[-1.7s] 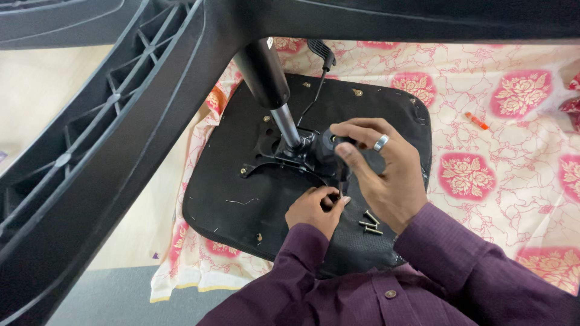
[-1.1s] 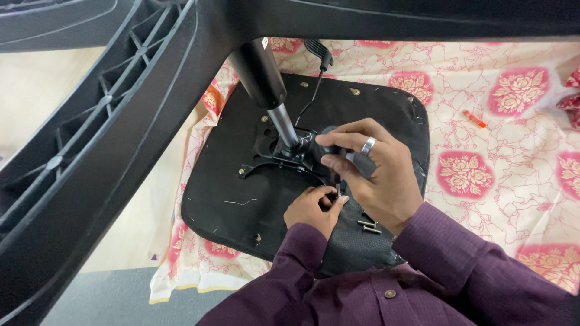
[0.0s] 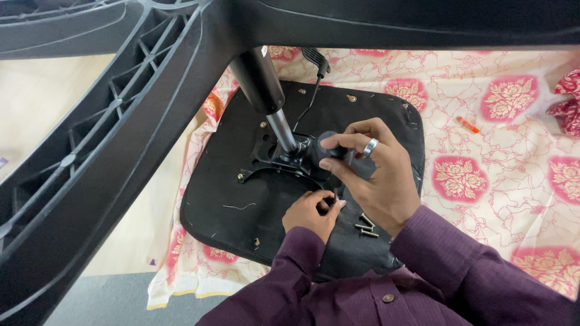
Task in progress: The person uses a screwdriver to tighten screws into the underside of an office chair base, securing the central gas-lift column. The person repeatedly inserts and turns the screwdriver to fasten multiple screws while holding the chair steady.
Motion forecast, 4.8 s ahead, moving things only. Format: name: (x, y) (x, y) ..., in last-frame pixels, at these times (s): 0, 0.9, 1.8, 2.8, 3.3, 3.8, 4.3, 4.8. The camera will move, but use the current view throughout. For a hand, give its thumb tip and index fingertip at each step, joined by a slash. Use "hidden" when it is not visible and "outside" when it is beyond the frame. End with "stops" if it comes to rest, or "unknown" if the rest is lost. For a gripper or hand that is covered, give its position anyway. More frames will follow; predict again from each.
right hand: (323, 162)/(325, 140) (324, 165)/(320, 142) (330, 161)/(314, 139) (343, 154)/(331, 128) (345, 149)/(332, 129) (337, 156)/(326, 133) (332, 155)/(322, 135) (325, 163)/(321, 138)

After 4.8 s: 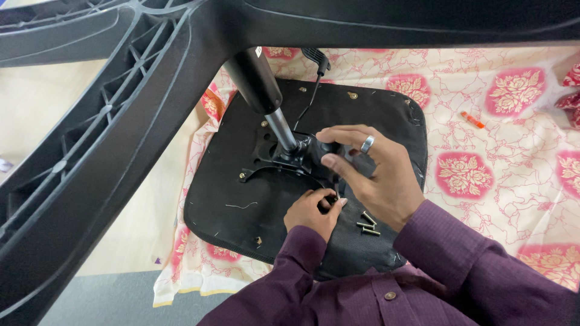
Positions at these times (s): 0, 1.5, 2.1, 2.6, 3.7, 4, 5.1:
right hand: (325, 162)/(321, 138) (329, 159)/(327, 136) (324, 163)/(322, 139) (323, 166)/(322, 141) (332, 162)/(332, 136) (329, 161)/(330, 135) (334, 159)/(337, 135)

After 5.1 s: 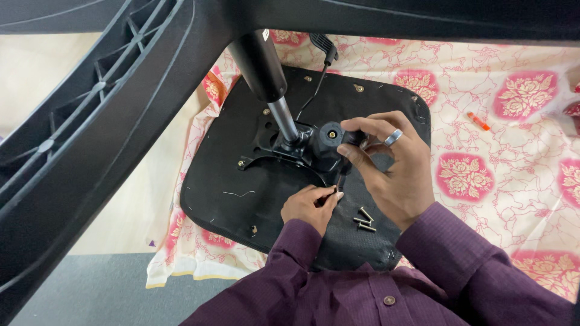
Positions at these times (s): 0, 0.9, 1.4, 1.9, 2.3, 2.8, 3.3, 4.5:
right hand: (340, 151)/(346, 125) (342, 150)/(344, 126) (342, 149)/(344, 125) (335, 150)/(333, 123) (341, 146)/(339, 118) (326, 154)/(330, 125) (329, 150)/(334, 126) (339, 147)/(329, 121)

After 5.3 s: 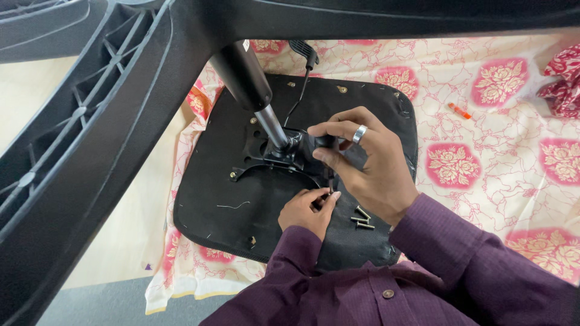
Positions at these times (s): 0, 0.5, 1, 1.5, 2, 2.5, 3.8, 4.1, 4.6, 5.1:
right hand: (317, 155)/(312, 131) (314, 158)/(312, 130) (318, 152)/(323, 128) (318, 155)/(319, 129) (315, 156)/(315, 136) (323, 154)/(316, 139) (328, 147)/(317, 126) stops

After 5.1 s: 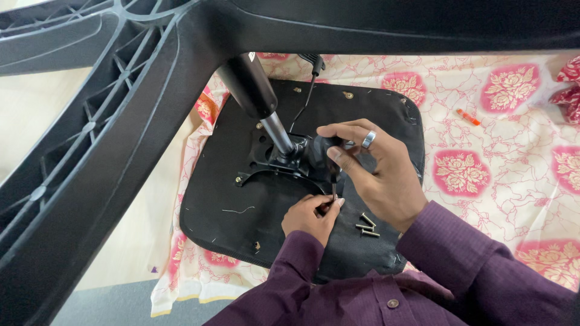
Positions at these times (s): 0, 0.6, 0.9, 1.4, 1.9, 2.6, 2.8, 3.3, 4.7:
right hand: (332, 154)/(319, 133) (332, 154)/(321, 133) (331, 153)/(321, 133) (330, 155)/(320, 131) (318, 168)/(316, 143) (326, 156)/(320, 139) (334, 153)/(318, 129) (326, 158)/(319, 137) (330, 157)/(317, 133)

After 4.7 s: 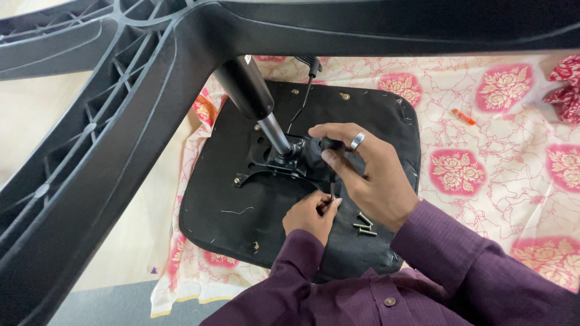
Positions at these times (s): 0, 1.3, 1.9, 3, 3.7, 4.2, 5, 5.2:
black-handled screwdriver: (333, 161) (331, 165) (332, 165) (330, 167) (335, 160) (337, 159) (335, 159) (322, 165)
left hand: (340, 201)/(330, 202) (340, 203)/(330, 202) (340, 201)/(332, 199) (337, 203)/(333, 201) (342, 204)/(341, 198) (343, 202)/(333, 201) stops
right hand: (327, 156)/(314, 133) (316, 166)/(308, 142) (318, 165)/(309, 141) (320, 173)/(304, 149) (325, 162)/(314, 137) (325, 164)/(316, 134) (322, 163)/(314, 136) (314, 171)/(299, 145)

